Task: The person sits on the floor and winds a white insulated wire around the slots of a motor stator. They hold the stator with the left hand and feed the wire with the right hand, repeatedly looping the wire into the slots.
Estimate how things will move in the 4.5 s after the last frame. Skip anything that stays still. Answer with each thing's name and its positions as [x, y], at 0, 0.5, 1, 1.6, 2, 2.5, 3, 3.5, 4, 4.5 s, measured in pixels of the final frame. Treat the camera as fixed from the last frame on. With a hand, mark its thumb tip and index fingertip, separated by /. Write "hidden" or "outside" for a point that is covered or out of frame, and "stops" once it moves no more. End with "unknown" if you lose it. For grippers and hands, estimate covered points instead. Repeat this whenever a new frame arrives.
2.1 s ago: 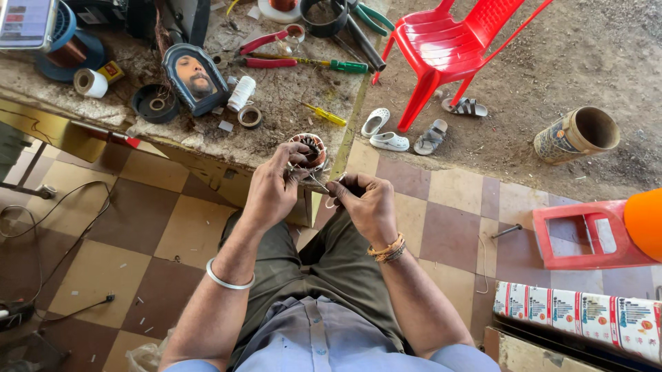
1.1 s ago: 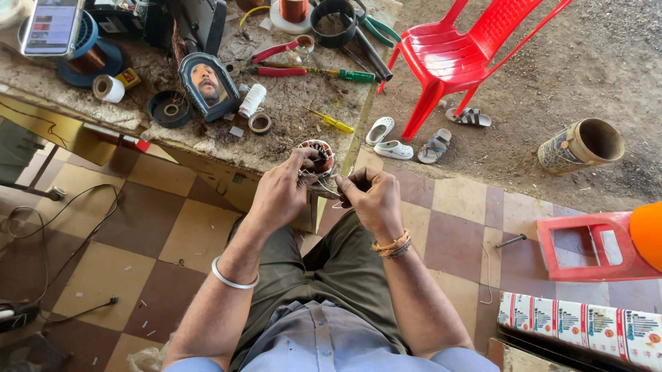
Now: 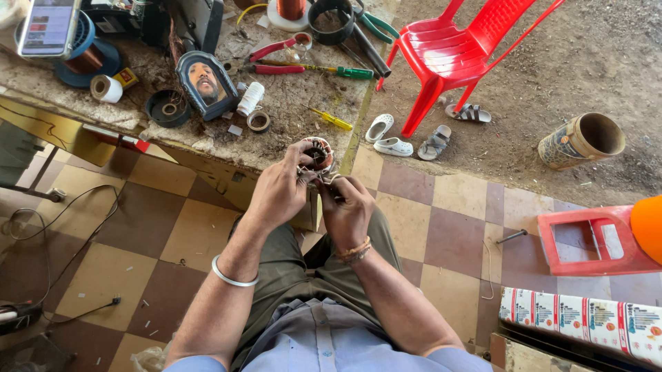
white insulated wire: [325, 179] [327, 187] [316, 194] [314, 172] [311, 168] [364, 224] [336, 223] [321, 175] [316, 179] [321, 186]
left hand: [309, 174]/[306, 144] [312, 171]/[302, 142] [312, 171]/[302, 142] [307, 172]/[302, 142] [307, 173]/[304, 144] [312, 173]/[306, 150] [312, 176]/[311, 158] stops
right hand: [320, 183]/[327, 182] [335, 196]/[338, 183] [322, 216]/[310, 211] [318, 157]/[317, 148] [325, 140]/[325, 136] [449, 269]/[452, 263] [358, 269]/[357, 263] [333, 182]/[330, 187] [329, 183]/[321, 166] [336, 179]/[336, 170]

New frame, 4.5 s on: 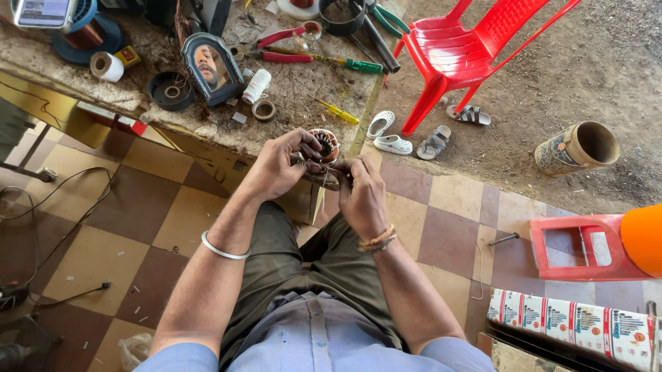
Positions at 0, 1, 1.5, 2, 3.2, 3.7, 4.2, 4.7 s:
left hand: [312, 164]/[319, 150] [314, 166]/[318, 152] [317, 168]/[323, 155] [316, 169]/[324, 159] [326, 175]/[325, 154] [317, 175]/[328, 151] [290, 167]/[290, 162] [311, 169]/[319, 157]
right hand: [341, 172]/[341, 164] [321, 180]/[323, 177] [347, 183]/[342, 186] [345, 179]/[346, 175] [355, 170]/[348, 182] [318, 194]/[310, 198] [328, 190]/[319, 195] [326, 194]/[318, 194]

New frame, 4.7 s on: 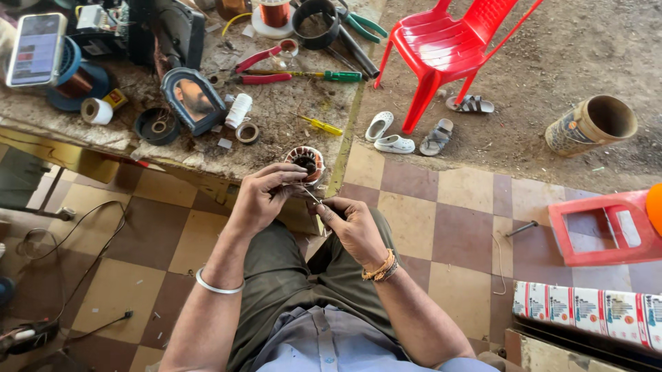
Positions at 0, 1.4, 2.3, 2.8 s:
white insulated wire: [311, 194] [297, 218] [321, 210] [312, 193]
right hand: [317, 208]/[310, 209] [331, 238]/[325, 236] [349, 208]/[346, 209] [336, 176]/[335, 182]

